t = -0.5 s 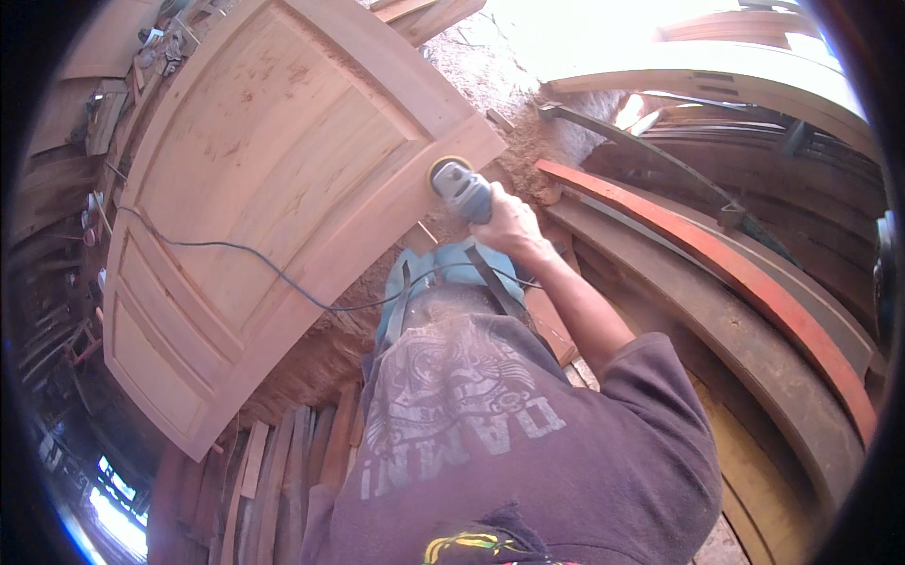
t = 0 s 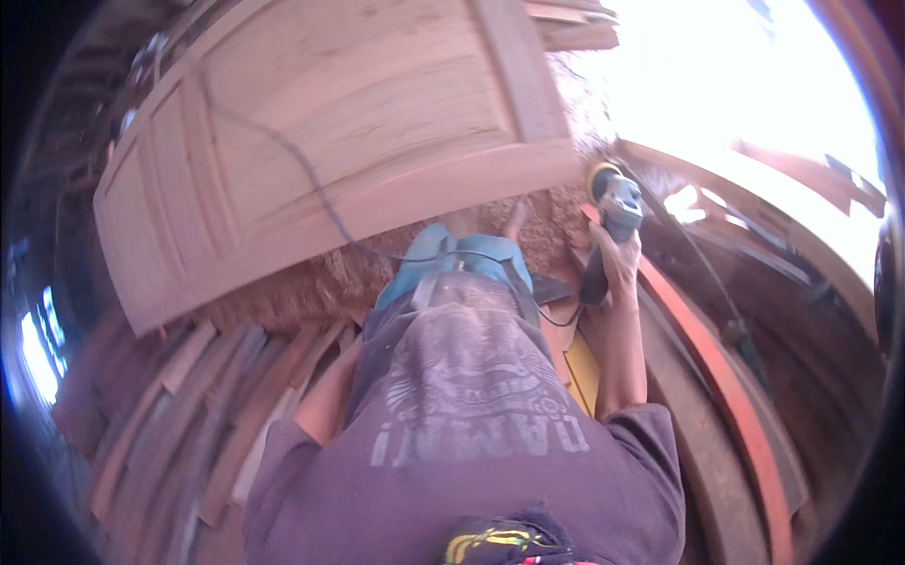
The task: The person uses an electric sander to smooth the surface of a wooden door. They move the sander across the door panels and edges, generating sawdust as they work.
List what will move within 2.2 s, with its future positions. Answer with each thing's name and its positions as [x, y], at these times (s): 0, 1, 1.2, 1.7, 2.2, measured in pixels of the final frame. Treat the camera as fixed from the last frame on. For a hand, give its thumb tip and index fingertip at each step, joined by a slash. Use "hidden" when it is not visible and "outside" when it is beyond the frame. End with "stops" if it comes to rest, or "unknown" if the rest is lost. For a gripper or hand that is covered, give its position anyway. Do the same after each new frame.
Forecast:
gray electric sander with yellow disc: [618, 206] [528, 183] [539, 179] [633, 189] [598, 116]
black power cord: [334, 215] [334, 215] [329, 210] [312, 230] [274, 283]
left hand: [382, 332]/[381, 328] [375, 246]/[380, 250] [371, 242]/[373, 245] [367, 241]/[377, 238] [389, 233]/[409, 219]
right hand: [588, 225]/[604, 213] [519, 214]/[547, 194] [531, 211]/[558, 196] [610, 211]/[623, 201] [585, 152]/[594, 133]

